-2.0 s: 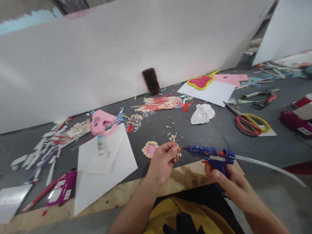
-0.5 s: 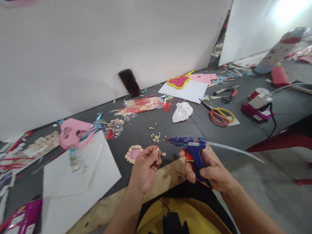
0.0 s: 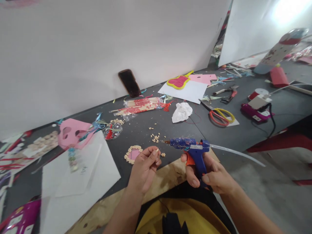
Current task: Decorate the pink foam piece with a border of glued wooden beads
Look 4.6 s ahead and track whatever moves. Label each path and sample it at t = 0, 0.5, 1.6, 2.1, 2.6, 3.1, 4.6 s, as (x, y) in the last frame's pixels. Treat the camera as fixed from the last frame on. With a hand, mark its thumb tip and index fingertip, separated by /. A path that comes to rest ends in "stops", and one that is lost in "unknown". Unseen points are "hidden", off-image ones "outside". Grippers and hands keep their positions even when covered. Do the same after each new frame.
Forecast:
blue hot glue gun: (194, 148) (192, 155) (189, 154) (191, 154) (191, 154) (191, 155) (191, 129)
small wooden bead: (157, 150) (158, 151) (156, 153) (156, 153) (156, 153) (156, 153) (143, 158)
left hand: (158, 150)/(158, 150) (158, 150)/(157, 149) (155, 152)/(156, 152) (156, 153)/(156, 152) (156, 153)/(156, 152) (157, 153)/(156, 152) (143, 157)/(144, 157)
right hand: (202, 179)/(185, 157) (197, 161)/(187, 169) (194, 164)/(183, 161) (195, 164)/(184, 146) (195, 165)/(185, 158) (194, 164)/(186, 164) (168, 149)/(166, 147)

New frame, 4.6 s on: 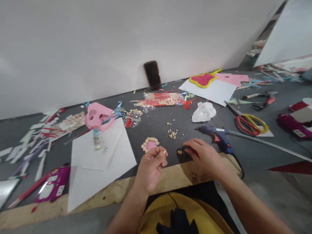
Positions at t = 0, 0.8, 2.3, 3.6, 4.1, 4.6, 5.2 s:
small cluster of glued wooden beads: (180, 152) (180, 150) (180, 162) stops
small wooden bead: (165, 152) (164, 153) (179, 160) hidden hidden hidden hidden
left hand: (166, 152)/(165, 151) (166, 153)/(165, 153) (180, 160)/(177, 161) (179, 160)/(179, 165) stops
right hand: (187, 148)/(184, 146) (183, 151)/(182, 151) (183, 163)/(179, 159) (184, 165)/(179, 160) stops

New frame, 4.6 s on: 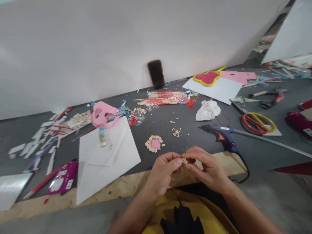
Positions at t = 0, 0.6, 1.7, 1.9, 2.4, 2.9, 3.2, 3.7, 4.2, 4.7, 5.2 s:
left hand: (182, 158)/(182, 162) (183, 158)/(182, 162) (181, 157)/(182, 161) (181, 155)/(182, 160) (184, 156)/(184, 161) (184, 156)/(183, 161) (183, 156)/(183, 162) (186, 158)/(183, 161) (182, 156)/(182, 159) (182, 157)/(182, 159) (178, 153)/(181, 156)
right hand: (187, 164)/(181, 157) (188, 163)/(182, 157) (190, 161)/(186, 160) (191, 160)/(187, 159) (191, 160)/(187, 159) (190, 161)/(186, 155) (189, 162)/(185, 158) stops

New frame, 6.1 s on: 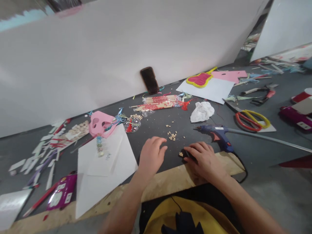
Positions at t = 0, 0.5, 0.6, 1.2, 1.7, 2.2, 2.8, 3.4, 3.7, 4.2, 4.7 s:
blue hot glue gun: (216, 132) (216, 132) (216, 132) (221, 132) (222, 137) (216, 146) (216, 147) (219, 147) (218, 148) (216, 148) (215, 147)
left hand: (165, 146)/(167, 142) (173, 132)/(173, 132) (175, 132)/(175, 132) (176, 130)/(178, 133) (182, 136)/(180, 139) (181, 139)/(179, 140) stops
right hand: (187, 156)/(184, 149) (213, 149)/(207, 143) (221, 145)/(216, 140) (219, 138)/(228, 141) (220, 146)/(212, 146) (215, 157)/(208, 158) (212, 159)/(206, 158) (214, 158)/(206, 158) (215, 158)/(206, 155) (214, 158)/(207, 159) (212, 158)/(207, 161)

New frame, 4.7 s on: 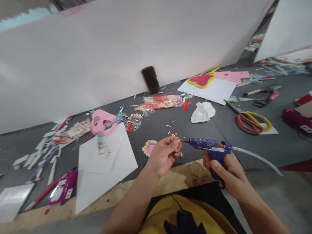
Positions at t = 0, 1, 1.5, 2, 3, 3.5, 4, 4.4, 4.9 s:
blue hot glue gun: (214, 148) (215, 150) (216, 149) (214, 149) (212, 130) stops
small cluster of glued wooden beads: (181, 154) (181, 154) (181, 154) (181, 154) (181, 154) (181, 153) (177, 158) (177, 161) (178, 161)
small wooden bead: (179, 140) (180, 142) (178, 141) (178, 141) (166, 149) (165, 152) (173, 158) (175, 159) hidden
left hand: (180, 140)/(179, 142) (181, 141)/(179, 142) (180, 141)/(178, 142) (179, 141)/(178, 142) (166, 148)/(166, 150) (166, 151)/(166, 153) (173, 156)/(173, 158) (176, 158)/(174, 160) (177, 159)/(175, 161)
right hand: (211, 159)/(206, 162) (211, 160)/(207, 163) (212, 160)/(207, 162) (211, 160)/(208, 162) (185, 154)/(192, 152) (181, 154)/(184, 155) (181, 160)/(176, 156) (180, 163)/(175, 158) (181, 164)/(175, 159)

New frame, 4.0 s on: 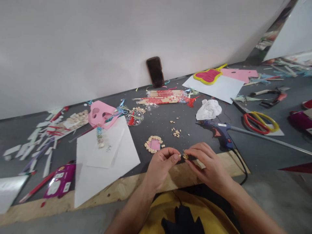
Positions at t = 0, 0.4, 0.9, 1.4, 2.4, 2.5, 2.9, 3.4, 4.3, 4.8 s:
small cluster of glued wooden beads: (185, 156) (185, 159) (187, 159) (186, 161) (184, 164) (182, 163) (179, 166) (167, 165) (158, 167) (156, 168)
left hand: (181, 154)/(180, 156) (185, 156)/(181, 158) (186, 157)/(182, 159) (186, 160)/(184, 159) (185, 162)/(182, 161) (182, 162)/(181, 162) (177, 165)/(177, 165) (165, 164)/(166, 165) (157, 166)/(157, 165) (155, 166)/(156, 166)
right hand: (188, 159)/(184, 154) (188, 161)/(183, 156) (189, 162)/(184, 157) (189, 163)/(183, 158) (189, 165)/(186, 154) (190, 164)/(188, 146) (185, 163)/(180, 164) (220, 143)/(219, 147) (200, 129)/(191, 128) (213, 150)/(198, 143)

